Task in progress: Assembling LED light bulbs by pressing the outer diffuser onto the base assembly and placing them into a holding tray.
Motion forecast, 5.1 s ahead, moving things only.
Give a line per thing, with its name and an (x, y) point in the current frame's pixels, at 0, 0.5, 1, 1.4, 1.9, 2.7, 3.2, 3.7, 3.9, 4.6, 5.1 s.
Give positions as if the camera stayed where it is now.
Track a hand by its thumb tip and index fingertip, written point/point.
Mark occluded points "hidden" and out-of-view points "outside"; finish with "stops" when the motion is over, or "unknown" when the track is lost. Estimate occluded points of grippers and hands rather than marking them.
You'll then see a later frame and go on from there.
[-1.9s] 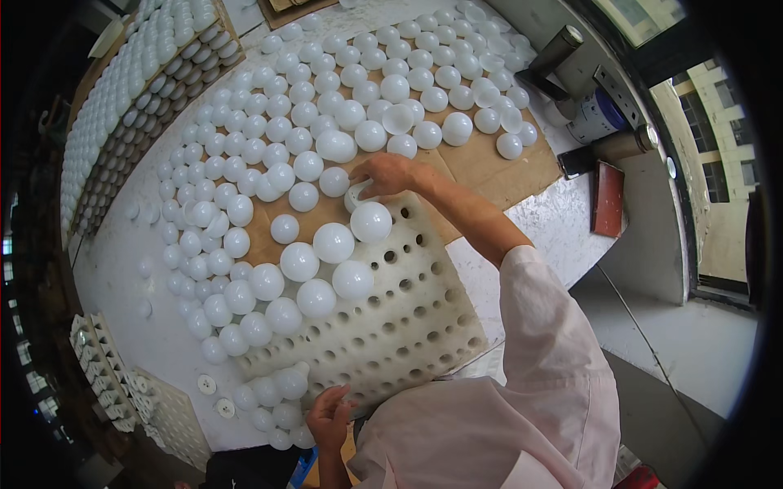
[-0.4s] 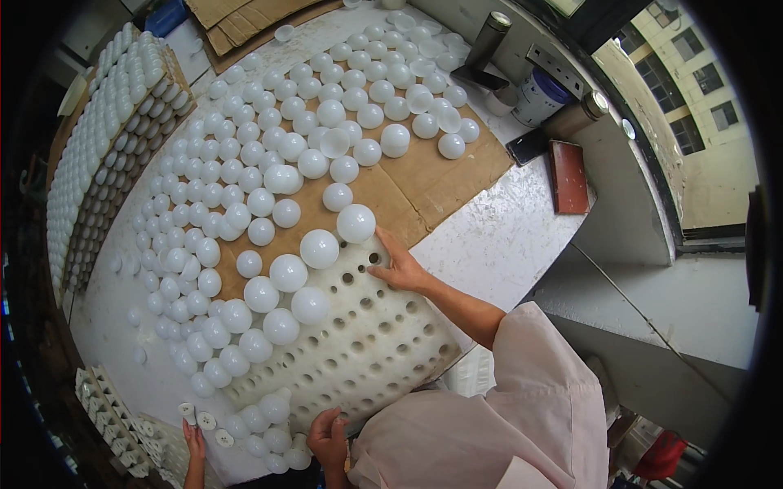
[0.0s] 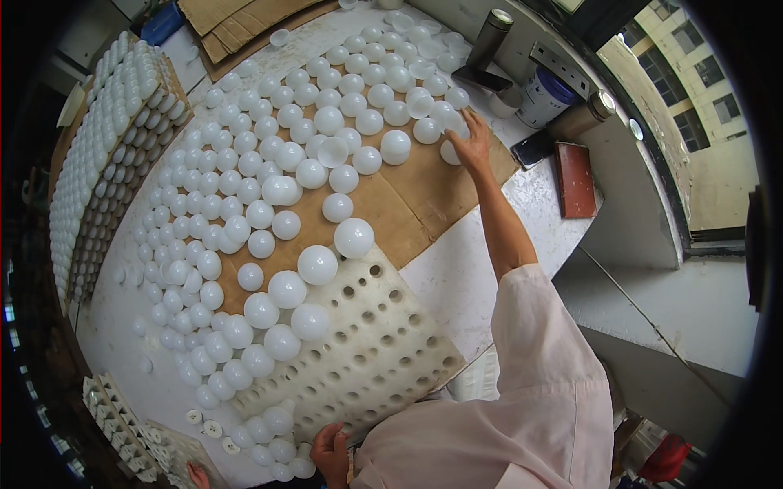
white dome diffuser: hidden (363, 183) (429, 175) (441, 314) (338, 413) (320, 454) (327, 467) (333, 472) (334, 473) (339, 477) (317, 460)
white LED bulb base: (230, 445) (230, 445) (230, 445) (230, 445) (235, 457) outside outside outside outside outside outside
left hand: (338, 434)/(332, 426) (350, 439)/(342, 431) (250, 473)/(240, 469) (242, 445)/(223, 436) (249, 444)/(237, 443) (321, 484)/(324, 454) (327, 483)/(329, 466) (337, 484)/(336, 471) (339, 485)/(337, 473) (340, 485)/(341, 469) (307, 464)/(332, 453)
right hand: (447, 134)/(462, 111) (357, 196)/(357, 165) (416, 185)/(435, 155) (436, 326)/(444, 285) (345, 429)/(325, 382) (334, 470)/(300, 431) (345, 477)/(305, 461) (346, 477)/(308, 467) (346, 477)/(308, 473) (343, 481)/(319, 484) (341, 477)/(294, 457)

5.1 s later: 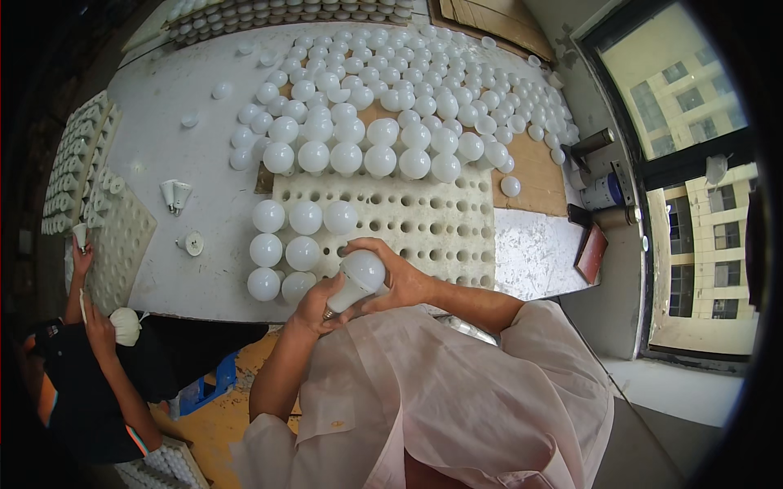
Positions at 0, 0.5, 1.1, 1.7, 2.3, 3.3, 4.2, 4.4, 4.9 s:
white dome diffuser: (363, 269) (352, 245) (340, 250) stops
white dome diffuser: (510, 186) (510, 186) (510, 186) (504, 185) (467, 236) (405, 275) (377, 302) (372, 303) (374, 312)
white LED bulb base: (192, 244) (192, 244) (197, 224) (189, 268) (440, 242) (376, 287) (354, 306) (347, 306) (349, 313)
left hand: (338, 273)/(365, 283) (208, 267)/(199, 258) (195, 237)/(187, 225) (175, 273)/(179, 262) (408, 266)/(409, 255) (378, 306)/(378, 287) (367, 314)/(364, 297) (369, 312)/(360, 289) (369, 318)/(355, 298)
right hand: (364, 308)/(351, 245) (356, 267)/(345, 230) (398, 267)/(390, 242) (495, 192)/(511, 177) (452, 258)/(456, 216) (398, 306)/(383, 256) (362, 318)/(348, 284) (362, 316)/(347, 290) (361, 317)/(348, 297)

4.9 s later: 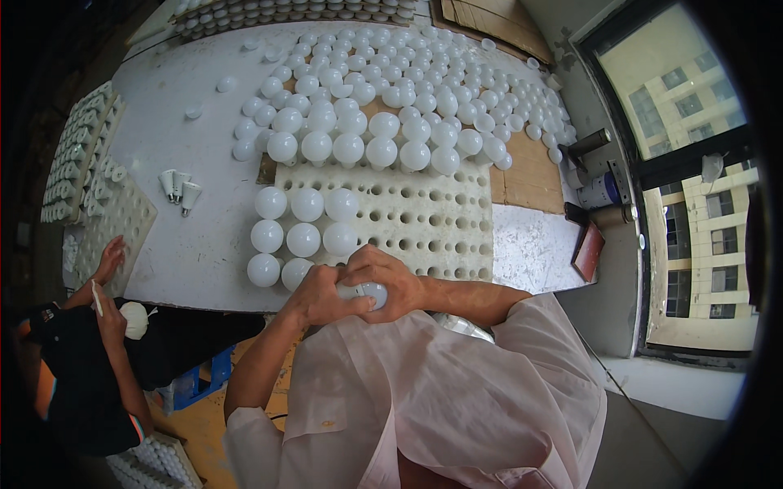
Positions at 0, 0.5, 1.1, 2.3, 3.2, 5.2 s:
white dome diffuser: (373, 295) (401, 237) (472, 165) stops
white LED bulb base: (349, 292) (375, 265) hidden hidden hidden hidden
white dome diffuser: hidden (504, 158) (504, 158) (511, 185) (473, 212) (398, 266)
white LED bulb base: (190, 196) (190, 196) (190, 196) (193, 198) (207, 210) (370, 272)
left hand: (368, 303)/(354, 284) (364, 231)/(393, 250) (378, 267)/(380, 264) (200, 213)/(184, 206) (207, 216)/(207, 201) (382, 275)/(386, 266)
right hand: (360, 304)/(348, 281) (385, 276)/(385, 226) (457, 186)/(473, 155) (502, 191)/(516, 174) (456, 226)/(475, 194) (378, 284)/(377, 255)

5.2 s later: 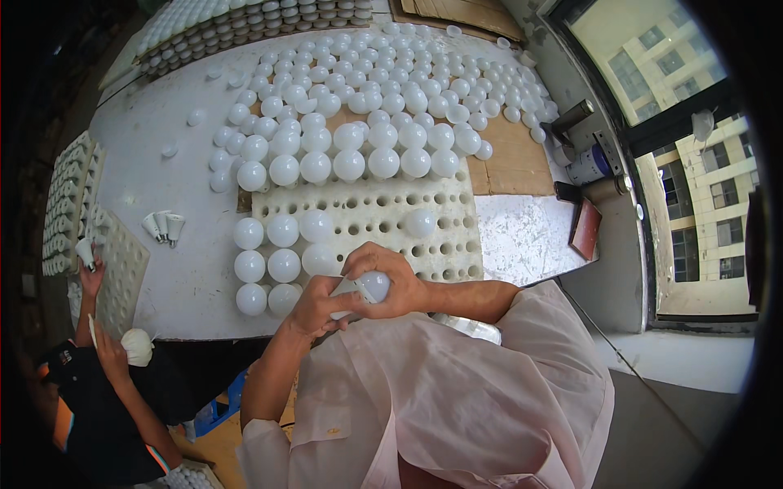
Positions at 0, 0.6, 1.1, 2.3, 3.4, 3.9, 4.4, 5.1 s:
white dome diffuser: (373, 286) (390, 260) (491, 179) (473, 165) stops
white LED bulb base: (346, 295) (365, 277) hidden hidden hidden hidden hidden hidden
white dome diffuser: (483, 150) (483, 150) (483, 150) (513, 230) (403, 231) (400, 239) (379, 273) (360, 300)
white LED bulb base: (175, 227) (175, 227) (175, 227) (177, 229) (352, 259) (365, 262) (353, 279) (330, 304)
left hand: (360, 296)/(365, 285) (363, 248)/(375, 261) (377, 263)/(383, 265) (189, 247)/(169, 239) (350, 277)/(358, 255) (362, 279)/(373, 260) (363, 294)/(359, 288) (349, 312)/(349, 304)
right hand: (357, 304)/(349, 278) (379, 290)/(382, 227) (470, 192)/(493, 165) (509, 222)/(518, 213) (414, 251)/(394, 204) (410, 260)/(389, 214) (378, 303)/(359, 248) (347, 315)/(330, 288)

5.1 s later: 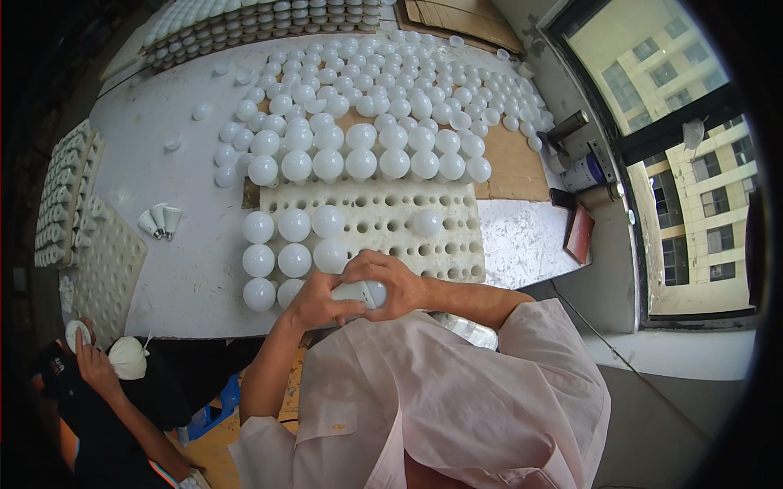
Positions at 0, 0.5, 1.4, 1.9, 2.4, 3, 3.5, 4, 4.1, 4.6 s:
white dome diffuser: (373, 293) (361, 296) (363, 221) stops
white LED bulb base: (349, 293) (334, 298) hidden hidden hidden hidden hidden hidden hidden hidden
white dome diffuser: hidden hidden hidden hidden (455, 127) (461, 192) (397, 251) (368, 274) (365, 278) (355, 291)
white LED bulb base: (171, 219) (171, 219) (175, 228) (178, 225) (207, 250) (371, 214) (354, 275) (331, 294) stops
left hand: (364, 304)/(363, 297) (351, 312)/(350, 306) (183, 238)/(161, 232) (189, 228)/(178, 231) (207, 253)/(195, 243) (370, 250)/(366, 219) (362, 303)/(360, 272) (346, 319)/(340, 281) (345, 320)/(339, 282) (352, 316)/(337, 292)
right hand: (361, 308)/(347, 279) (354, 314)/(346, 287) (396, 241)/(398, 216) (487, 144)/(497, 131) (449, 136)/(457, 115) (484, 187)/(455, 173) (412, 269)/(377, 228) (374, 305)/(343, 257) (370, 309)/(339, 261) (361, 320)/(333, 272)

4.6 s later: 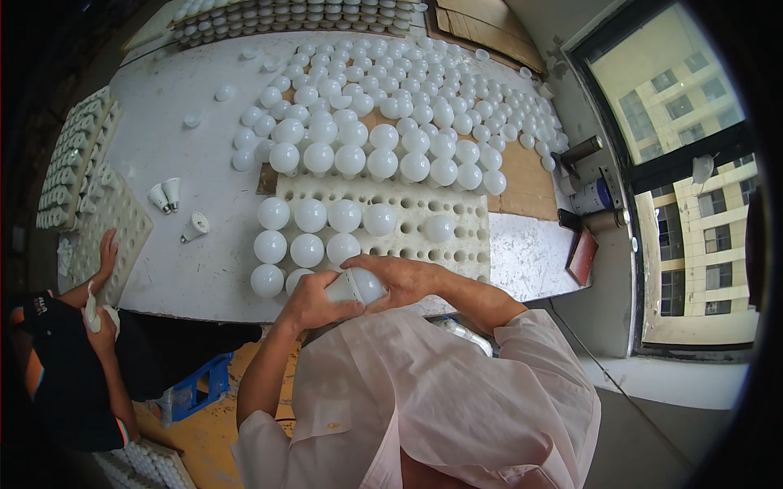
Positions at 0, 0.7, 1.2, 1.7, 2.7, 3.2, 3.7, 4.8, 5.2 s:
white dome diffuser: (366, 286) (375, 303) (374, 281) (414, 222) stops
white LED bulb base: (341, 289) (354, 303) (351, 296) hidden hidden hidden hidden hidden hidden
white dome diffuser: (439, 229) (439, 229) (439, 229) (440, 225) (430, 215) (331, 266) (337, 289) (344, 309) (350, 276)
white LED bulb base: (197, 225) (197, 225) (197, 225) (197, 225) (204, 253) (276, 301) (300, 311) (317, 314) (332, 299)
left hand: (362, 310)/(348, 285) (371, 315)/(356, 291) (342, 289)/(347, 288) (239, 264)/(236, 258) (221, 261)/(208, 254) (289, 324)/(285, 296) (316, 337)/(310, 305) (338, 329)/(330, 310) (321, 275)/(345, 286)
right hand: (369, 315)/(347, 265) (366, 310)/(351, 290) (370, 300)/(369, 257) (427, 231)/(433, 202) (420, 228)/(433, 191) (334, 302)/(309, 248) (343, 324)/(312, 275) (337, 328)/(320, 305) (349, 308)/(338, 256)

